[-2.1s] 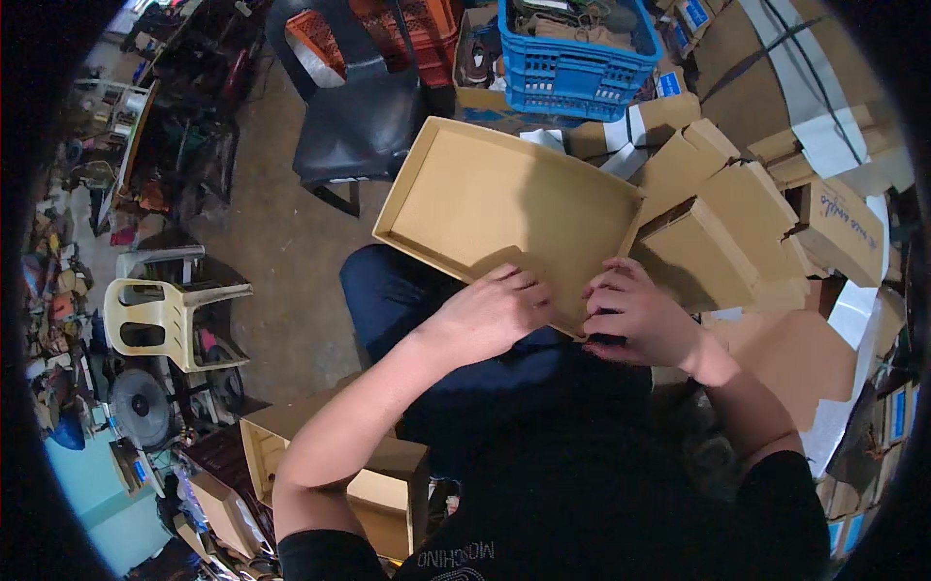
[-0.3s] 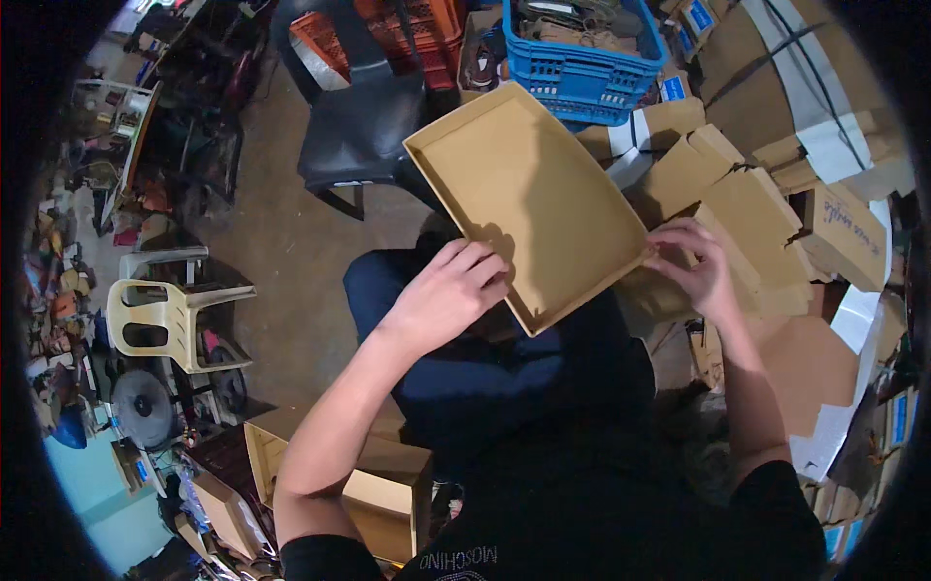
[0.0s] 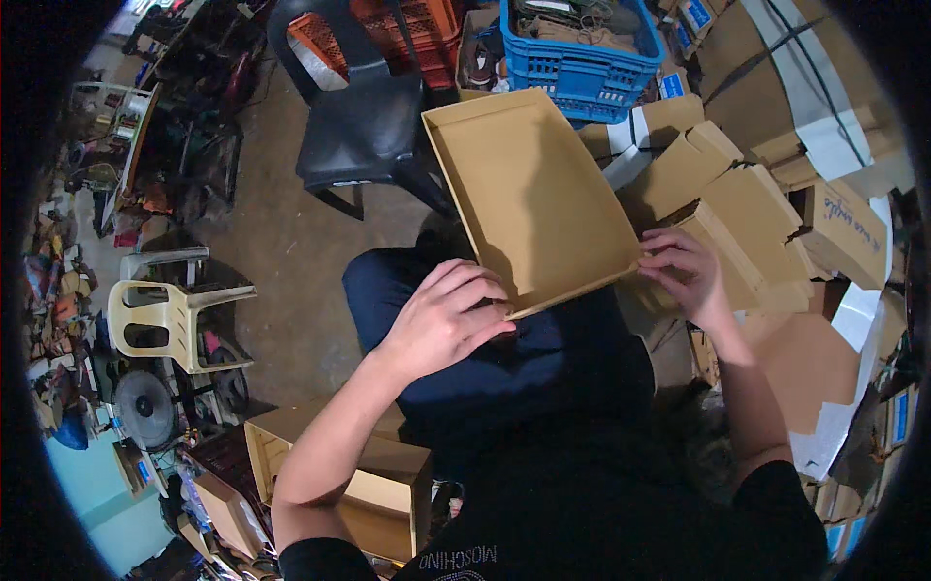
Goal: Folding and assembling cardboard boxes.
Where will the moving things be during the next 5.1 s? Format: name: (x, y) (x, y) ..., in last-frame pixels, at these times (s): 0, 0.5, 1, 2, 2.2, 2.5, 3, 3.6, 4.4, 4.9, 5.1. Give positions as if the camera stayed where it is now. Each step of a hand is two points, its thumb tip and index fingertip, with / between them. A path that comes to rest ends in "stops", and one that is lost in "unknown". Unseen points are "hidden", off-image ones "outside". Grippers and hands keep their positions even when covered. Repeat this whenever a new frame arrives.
shallow cardboard box lid: (529, 200) (530, 190) (535, 190) (324, 128) (298, 140) (247, 118) (288, 403) (325, 476) (346, 466) stops
left hand: (508, 331)/(505, 310) (486, 304)/(482, 300) (503, 319)/(503, 292) (302, 327)/(307, 294) (300, 334)/(300, 304) (158, 366)/(182, 331) (207, 431)/(230, 413) (284, 494)/(297, 480) (316, 504)/(337, 498) (336, 509)/(336, 485) (336, 511)/(332, 485)
right hand: (646, 271)/(643, 259) (641, 257)/(643, 252) (631, 255)/(639, 203) (442, 117)/(425, 99) (433, 106)/(389, 106) (366, 208)/(342, 160) (304, 318)/(258, 325) (306, 448)/(272, 422) (332, 445)/(292, 403) (453, 479)/(366, 413) (461, 461)/(384, 428)

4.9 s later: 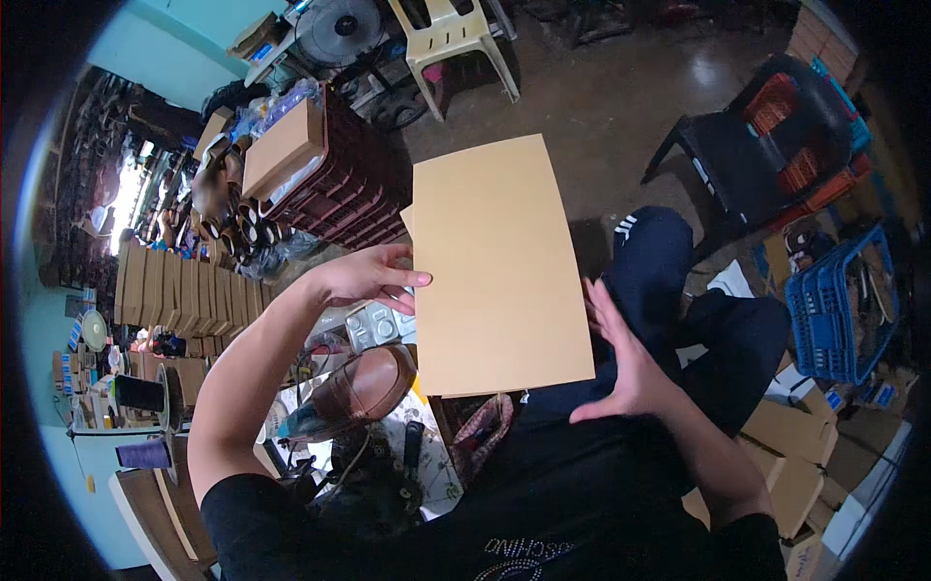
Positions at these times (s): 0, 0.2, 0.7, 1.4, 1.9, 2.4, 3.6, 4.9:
shallow cardboard box lid: (498, 264) (507, 265) (513, 243) (504, 248) (524, 243) (546, 238) hidden (737, 93)
left hand: (431, 275)/(435, 260) (426, 276)/(431, 255) (428, 271)/(401, 280) (459, 149)/(431, 165) (448, 154)/(405, 169) (456, 154)/(412, 168) (591, 147)/(584, 150) (635, 112)/(619, 108)
right hand: (571, 389)/(601, 276) (559, 384)/(588, 298) (588, 313)/(627, 249) (549, 392)/(574, 385) (517, 372)/(536, 344) (603, 249)/(604, 230) (779, 313)/(750, 288) (781, 262)/(759, 241)

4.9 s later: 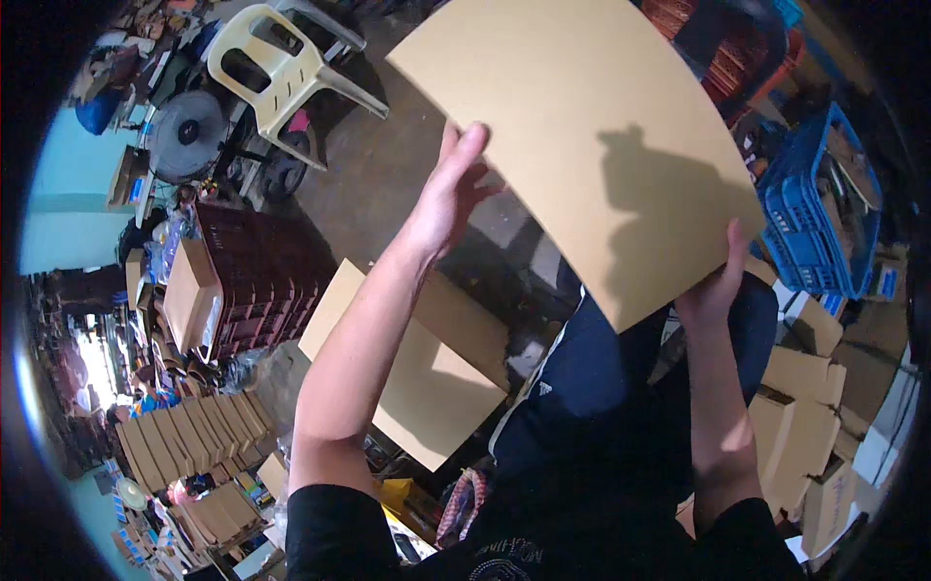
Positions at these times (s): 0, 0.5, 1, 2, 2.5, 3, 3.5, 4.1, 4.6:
shallow cardboard box lid: (589, 145) (556, 100) (508, 146) (534, 255) (494, 248) (510, 263) stops
open cardboard box base: hidden hidden hidden (557, 255) (514, 248) hidden hidden hidden hidden
closed cardboard shoebox: (415, 375) (415, 375) (415, 375) (415, 375) (415, 375) (415, 375) (415, 375) (422, 323) (475, 192)
left hand: (480, 129)/(476, 108) (542, 153)/(554, 160) (484, 184)/(494, 182) (549, 273)/(528, 261) (547, 288)/(537, 268) (539, 217)/(530, 216) (297, 309)/(307, 310) (330, 252)/(340, 255) (365, 151)/(374, 153)
right hand: (742, 226)/(708, 199) (663, 182)/(667, 176) (711, 238)/(719, 200) (768, 318)/(783, 292) (757, 313)/(764, 283) (760, 307)/(768, 290) (749, 291)/(755, 280) (729, 277)/(737, 264) (739, 281)/(746, 271)

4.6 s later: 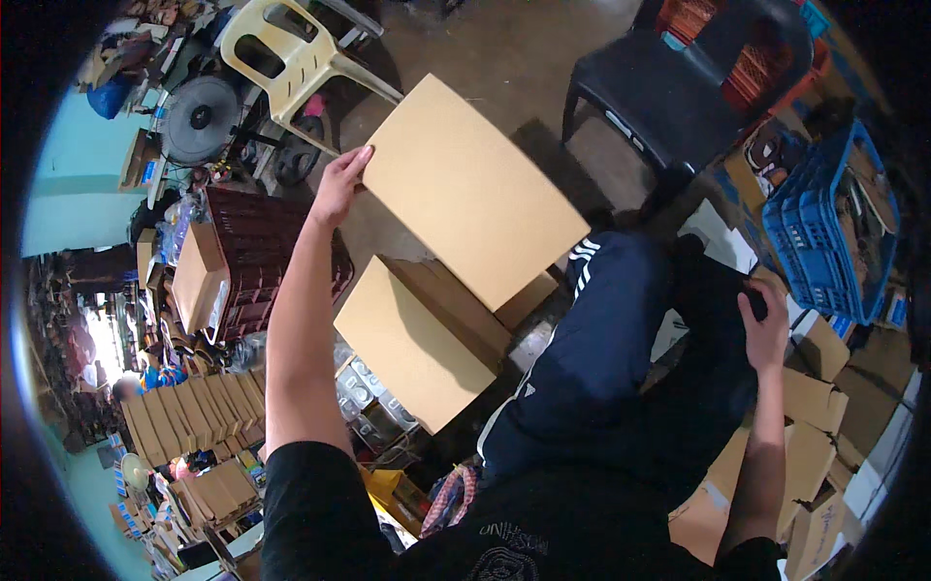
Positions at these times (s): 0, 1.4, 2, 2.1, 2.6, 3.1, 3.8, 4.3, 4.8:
closed cardboard shoebox: (473, 192) (481, 258) (480, 265) (479, 267) (457, 271) (485, 265) (484, 267) hidden hidden
closed cardboard shoebox: (412, 344) (412, 344) (412, 344) (412, 344) (412, 344) (412, 344) (422, 346) (468, 261) (499, 265)
left hand: (366, 146)/(377, 147) (550, 267)/(549, 247) (499, 264)/(498, 225) (486, 276)/(495, 231) (433, 220)/(405, 205) (467, 218)/(454, 206) (364, 278)/(351, 280) (407, 172)/(399, 195) (443, 214)/(429, 212)
right hand: (743, 294)/(752, 284) (746, 301)/(750, 290) (753, 313)/(758, 302) (753, 314)/(758, 304) (720, 297)/(731, 285) (735, 303)/(743, 293) (742, 296)/(751, 287) (753, 311)/(760, 303) (752, 312)/(758, 303)

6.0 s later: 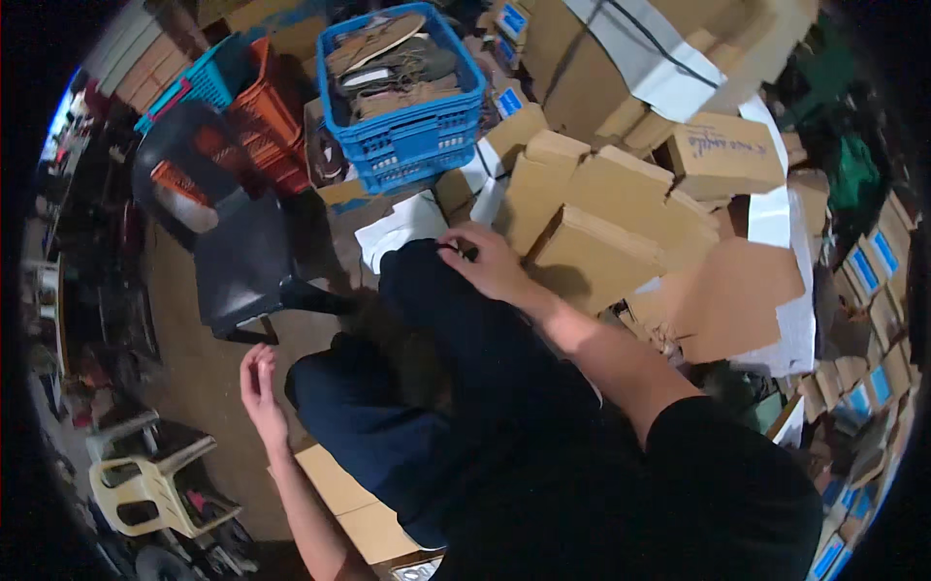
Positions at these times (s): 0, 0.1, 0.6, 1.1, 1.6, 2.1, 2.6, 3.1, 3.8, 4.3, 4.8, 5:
creased cardboard lid blank: (596, 261) (596, 261) (590, 260) (503, 119) (356, 316) (352, 376) (355, 362) (355, 367) (325, 364) (328, 357) (312, 346) (305, 339)
left hand: (268, 362)/(264, 349) (317, 327)/(319, 317) (364, 338)/(351, 325) (335, 325)/(332, 318) (210, 396)/(224, 358) (281, 432)/(281, 408) (298, 462)/(294, 428) (319, 439)/(318, 432) (357, 437)/(351, 426) (416, 456)/(366, 420) (381, 439)/(365, 423) (357, 421)/(355, 422)
right hand: (445, 259)/(446, 244) (534, 263)/(542, 228) (602, 295)/(607, 270) (695, 112)/(684, 95) (514, 120)/(500, 121) (444, 258)/(417, 216) (485, 364)/(457, 353) (482, 302)/(465, 304) (455, 337)/(418, 343) (458, 356)/(415, 361) (448, 384)/(418, 359) (420, 360)/(414, 344)

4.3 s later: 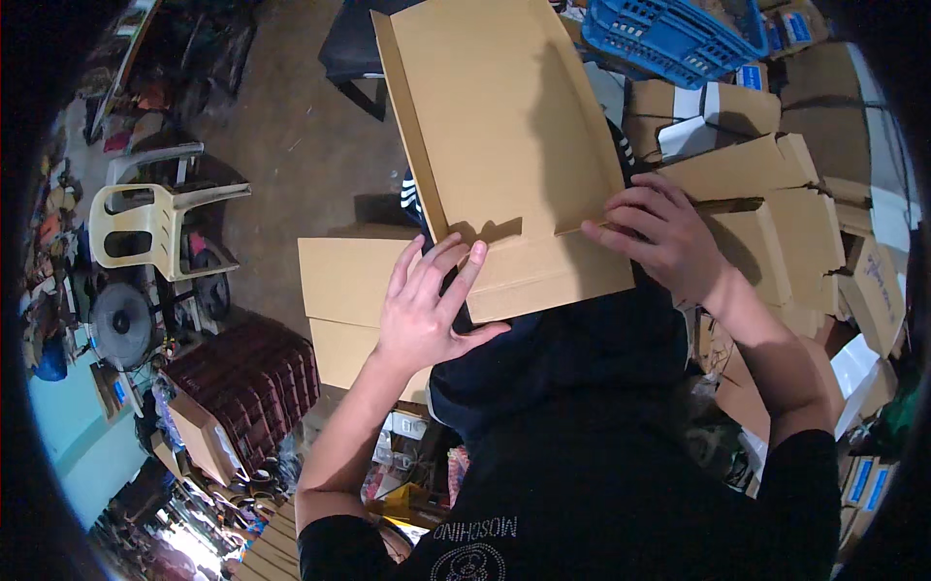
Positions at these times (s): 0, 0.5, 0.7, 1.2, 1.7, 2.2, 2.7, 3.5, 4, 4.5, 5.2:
creased cardboard lid blank: (502, 153) (498, 127) (499, 115) (492, 106) (495, 96) (502, 99) (494, 107) (494, 114) (516, 135) (510, 155) (531, 193)
left hand: (502, 316)/(487, 246) (487, 277)/(482, 248) (474, 242)/(468, 240) (493, 252)/(502, 231) (496, 248)/(500, 224) (499, 226)/(501, 209) (465, 211)/(467, 197) (457, 221)/(451, 208) (450, 288)/(464, 270) (404, 267)/(425, 231) (463, 308)/(474, 289)
right hand: (624, 247)/(587, 221) (597, 266)/(591, 222) (592, 224)/(595, 203) (585, 252)/(572, 223) (583, 230)/(568, 216) (554, 214)/(551, 200) (573, 188)/(566, 172) (577, 200)/(571, 181) (577, 309)/(563, 230) (614, 266)/(608, 240) (666, 233)/(643, 227)

